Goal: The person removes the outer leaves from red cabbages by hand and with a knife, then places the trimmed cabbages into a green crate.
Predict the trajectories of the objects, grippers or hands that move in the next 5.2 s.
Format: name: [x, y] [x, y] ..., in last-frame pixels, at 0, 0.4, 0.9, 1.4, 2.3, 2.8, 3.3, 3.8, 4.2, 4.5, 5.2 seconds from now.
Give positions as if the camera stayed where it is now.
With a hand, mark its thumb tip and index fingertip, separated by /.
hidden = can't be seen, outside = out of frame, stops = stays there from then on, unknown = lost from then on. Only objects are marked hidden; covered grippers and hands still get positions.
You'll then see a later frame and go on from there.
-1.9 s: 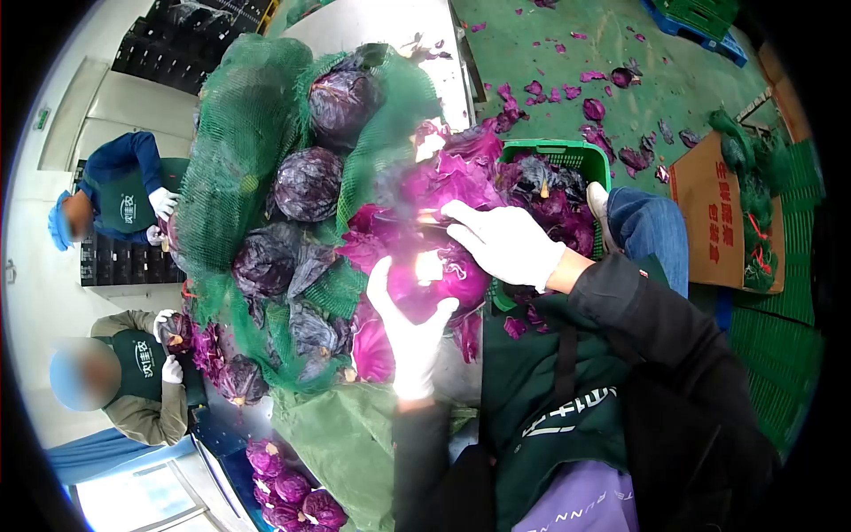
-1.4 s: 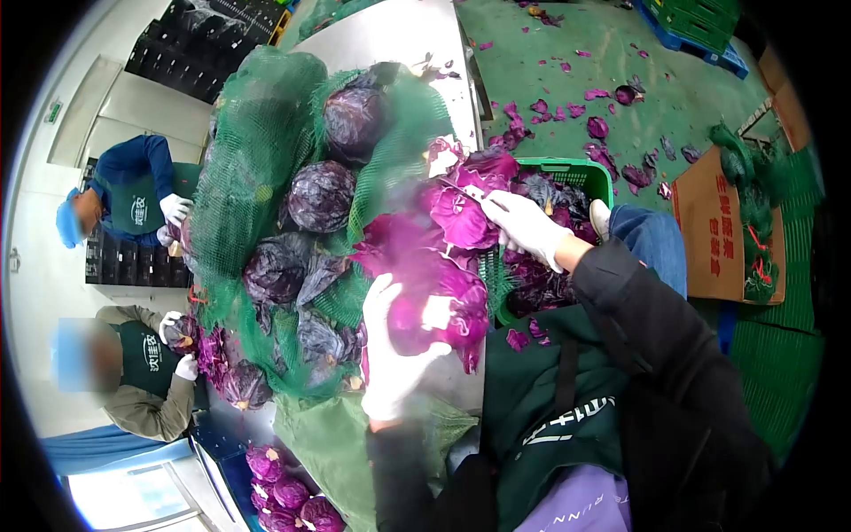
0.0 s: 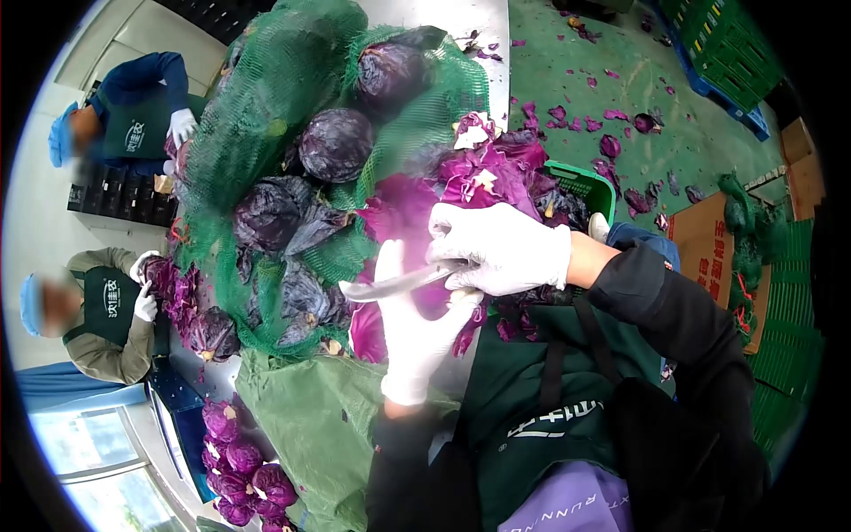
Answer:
red cabbage: [431, 282] [427, 299] [415, 332] [390, 342] [396, 327] [386, 313] [371, 319] [354, 325] [283, 389] [210, 469] hidden
curved knife with wooden handle: [439, 271] [465, 153] [420, 276] [435, 272] [471, 264] [511, 254] [419, 310] [495, 225] [429, 266] [450, 271] [420, 300]
left hand: [469, 298]/[397, 246] [451, 323]/[383, 276] [432, 352]/[372, 321] [378, 374]/[344, 338] [401, 368]/[334, 315] [362, 339]/[344, 310] [351, 333]/[332, 316] [310, 347]/[344, 307] [265, 412]/[291, 364] [203, 491]/[208, 475] [218, 492]/[212, 492]
right hand: [454, 285]/[441, 261] [452, 167]/[462, 143] [433, 273]/[438, 262] [496, 173]/[493, 141] [452, 298]/[452, 286] [480, 274]/[470, 262] [404, 328]/[403, 285] [464, 247]/[451, 231] [425, 299]/[418, 291] [438, 292]/[436, 287] [418, 314]/[405, 286]

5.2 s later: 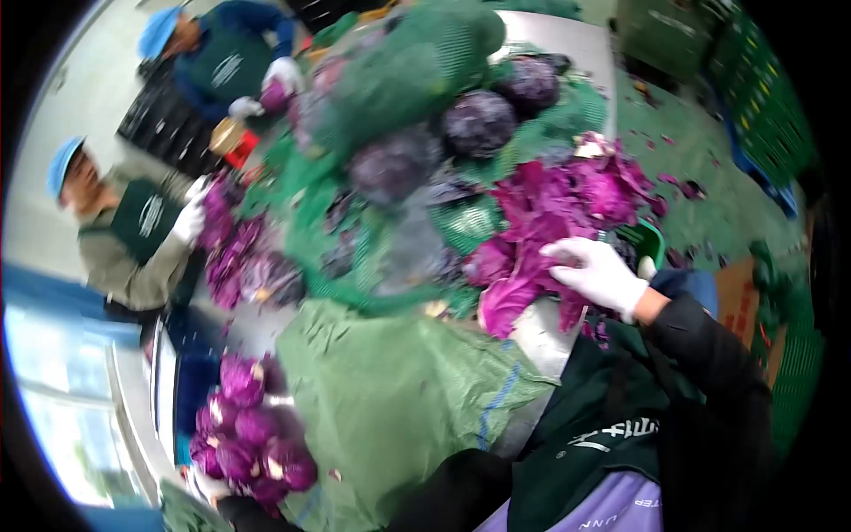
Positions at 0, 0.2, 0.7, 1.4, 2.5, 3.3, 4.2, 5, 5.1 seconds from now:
red cabbage: [391, 165] [391, 165] [393, 166] [383, 170] [421, 209] [565, 245] [566, 243] [563, 257] [564, 260]
curved knife with wooden handle: [558, 261] [511, 245] [621, 202] [648, 260] [663, 230] hidden [618, 236] [624, 236] [627, 233]
pile of loose purple cabbage leaves: [561, 219] [568, 203] [594, 226] [642, 235] stops
left hand: [204, 459]/[196, 457] [183, 421]/[171, 428] [403, 185]/[376, 158] [394, 166]/[358, 142] [417, 182]/[415, 174] [601, 260]/[577, 187] [603, 248]/[560, 193] [602, 281]/[561, 211] [603, 285]/[564, 217]
right hand: [555, 272]/[545, 247] [520, 265]/[508, 221] [618, 220]/[622, 190] [639, 260]/[642, 258] [647, 240]/[640, 230] [646, 267]/[639, 258] [622, 254]/[614, 233] [626, 253]/[620, 226] [633, 249]/[624, 221]

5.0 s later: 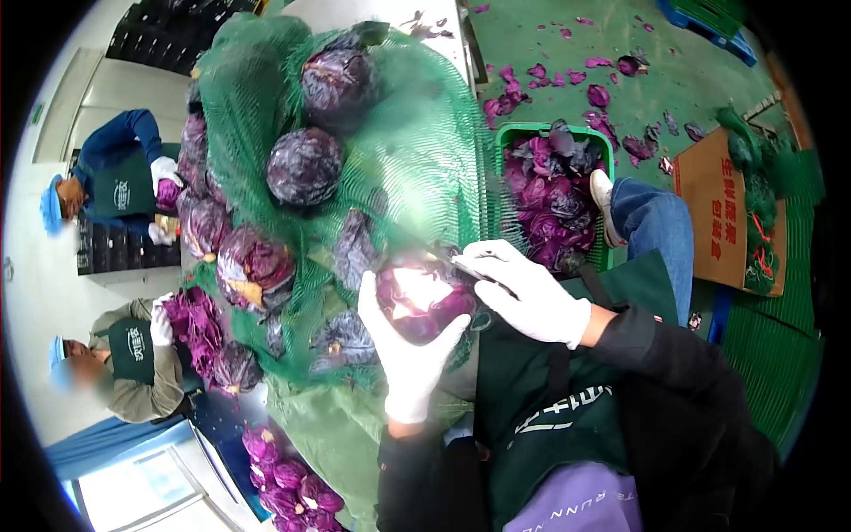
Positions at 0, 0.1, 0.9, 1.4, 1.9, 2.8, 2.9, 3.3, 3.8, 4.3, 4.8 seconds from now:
red cabbage: [423, 293] [423, 298] [423, 309] [437, 302] [445, 298] [438, 303] [432, 302] [435, 301] [429, 298] [439, 300] [432, 312]
curved knife with wooden handle: [468, 269] [470, 263] [490, 242] [472, 276] [458, 253] [485, 278] [510, 253] [452, 257] [449, 301] [458, 213] [468, 282]
left hand: [463, 321]/[372, 277] [464, 327]/[378, 283] [461, 344]/[379, 312] [471, 338]/[404, 295] [468, 343]/[427, 272] [461, 348]/[417, 284] [454, 346]/[402, 284] [455, 349]/[398, 280] [469, 319]/[386, 272] [473, 323]/[384, 287] [474, 340]/[385, 300]
right hand: [476, 291]/[459, 256] [484, 283]/[465, 246] [462, 253]/[457, 211] [455, 305]/[457, 264] [467, 293]/[474, 255] [493, 296]/[498, 279] [499, 270]/[508, 253] [463, 273]/[450, 249] [466, 318]/[455, 261] [467, 222]/[457, 204] [449, 318]/[449, 246]

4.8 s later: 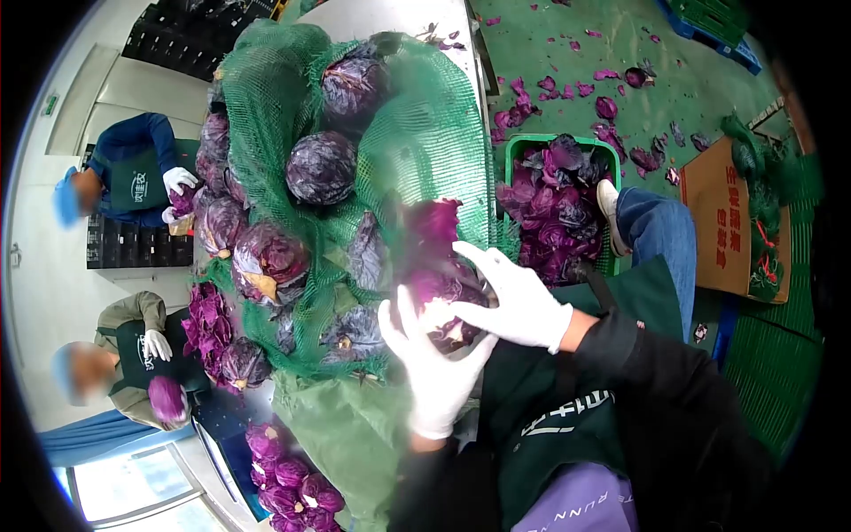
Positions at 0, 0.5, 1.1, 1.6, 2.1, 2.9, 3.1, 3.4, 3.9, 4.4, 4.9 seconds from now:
red cabbage: [441, 305] [433, 306] [436, 305] [452, 306] [444, 305] [415, 291] [425, 284] [420, 287] [432, 293] [420, 296] [422, 291]
curved knife with wooden handle: [476, 277] [449, 287] [463, 245] [441, 267] [460, 263] [446, 250] [452, 239] [493, 206] [484, 228] [453, 281] [448, 299]
left hand: [482, 333]/[398, 290] [475, 337]/[395, 283] [476, 332]/[397, 286] [487, 332]/[461, 293] [485, 334]/[443, 299] [444, 322]/[367, 266] [460, 314]/[405, 254] [456, 305]/[374, 275] [450, 327]/[402, 269] [447, 337]/[391, 270] [450, 312]/[390, 272]
right hand: [458, 310]/[459, 242] [470, 307]/[458, 265] [481, 266]/[469, 231] [465, 296]/[468, 272] [450, 285]/[459, 255] [440, 282]/[435, 241] [458, 256]/[465, 241] [477, 252]/[490, 207] [478, 242]/[483, 231] [469, 300]/[462, 254] [464, 316]/[456, 258]

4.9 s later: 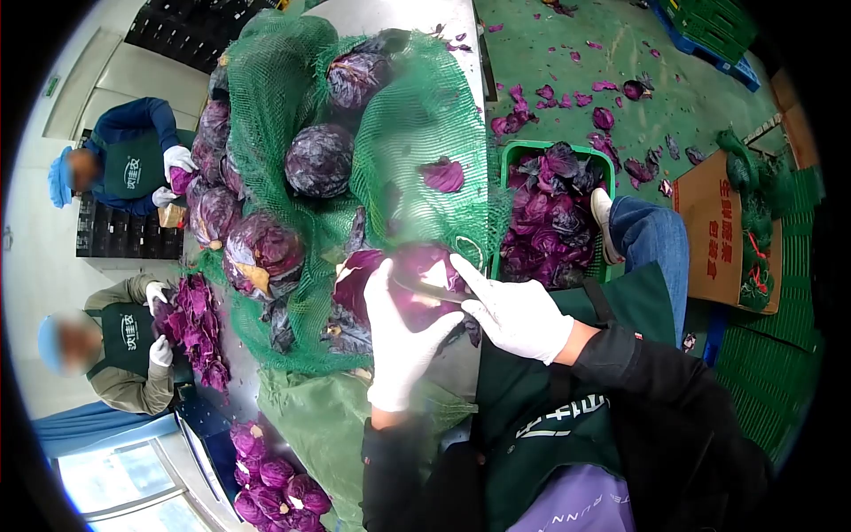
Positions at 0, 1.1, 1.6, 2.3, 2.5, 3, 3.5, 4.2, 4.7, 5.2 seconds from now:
red cabbage: [423, 286] [428, 273] [417, 290] [416, 310] [415, 315] [384, 329] [436, 249] [433, 282] [442, 303] [445, 304]
curved knife with wooden handle: [449, 295] [478, 237] [480, 256] [417, 280] [432, 247] [447, 233] [477, 253] [507, 208] [499, 240] [482, 226]
left hand: [449, 309]/[391, 265] [464, 297]/[383, 262] [434, 313]/[369, 267] [450, 329]/[382, 285] [447, 332]/[386, 288] [392, 356]/[339, 311] [396, 269]/[402, 240] [381, 314]/[396, 262] [385, 311]/[410, 276] [453, 333]/[397, 269]
right hand: [464, 314]/[459, 254] [468, 277]/[462, 218] [466, 270]/[462, 247] [431, 299]/[426, 268] [441, 262]/[445, 248] [445, 247]/[451, 242] [469, 274]/[467, 212] [497, 219]/[483, 231] [481, 260]/[485, 246] [468, 240]/[476, 236]

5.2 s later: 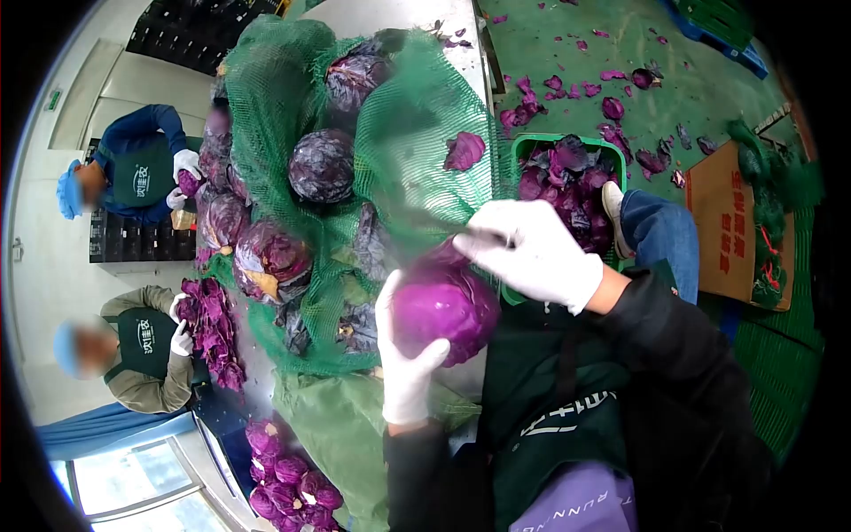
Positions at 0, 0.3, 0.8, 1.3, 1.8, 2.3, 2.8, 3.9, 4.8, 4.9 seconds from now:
red cabbage: [444, 313] [445, 321] [440, 331] [438, 324] [423, 312] [438, 303] [425, 296] [406, 325] [319, 428] [300, 455]
curved knife with wooden handle: [479, 235] [546, 156] [546, 164] [488, 268] [460, 298] [483, 241] [491, 226] [452, 260] [411, 365] [412, 367]
left hand: [451, 343]/[398, 277] [439, 363]/[387, 280] [427, 378]/[388, 286] [442, 373]/[372, 276] [460, 343]/[383, 285] [462, 327]/[400, 279] [423, 310]/[388, 284] [398, 368]/[375, 302] [293, 451]/[310, 409] [285, 477]/[288, 447]
right hand: [465, 251]/[473, 245] [519, 163]/[532, 167] [522, 166]/[522, 155] [463, 306]/[444, 277] [447, 334]/[439, 282] [457, 264]/[460, 265] [468, 239]/[481, 230] [420, 286]/[403, 257] [389, 371]/[396, 374] [397, 371]/[404, 377]

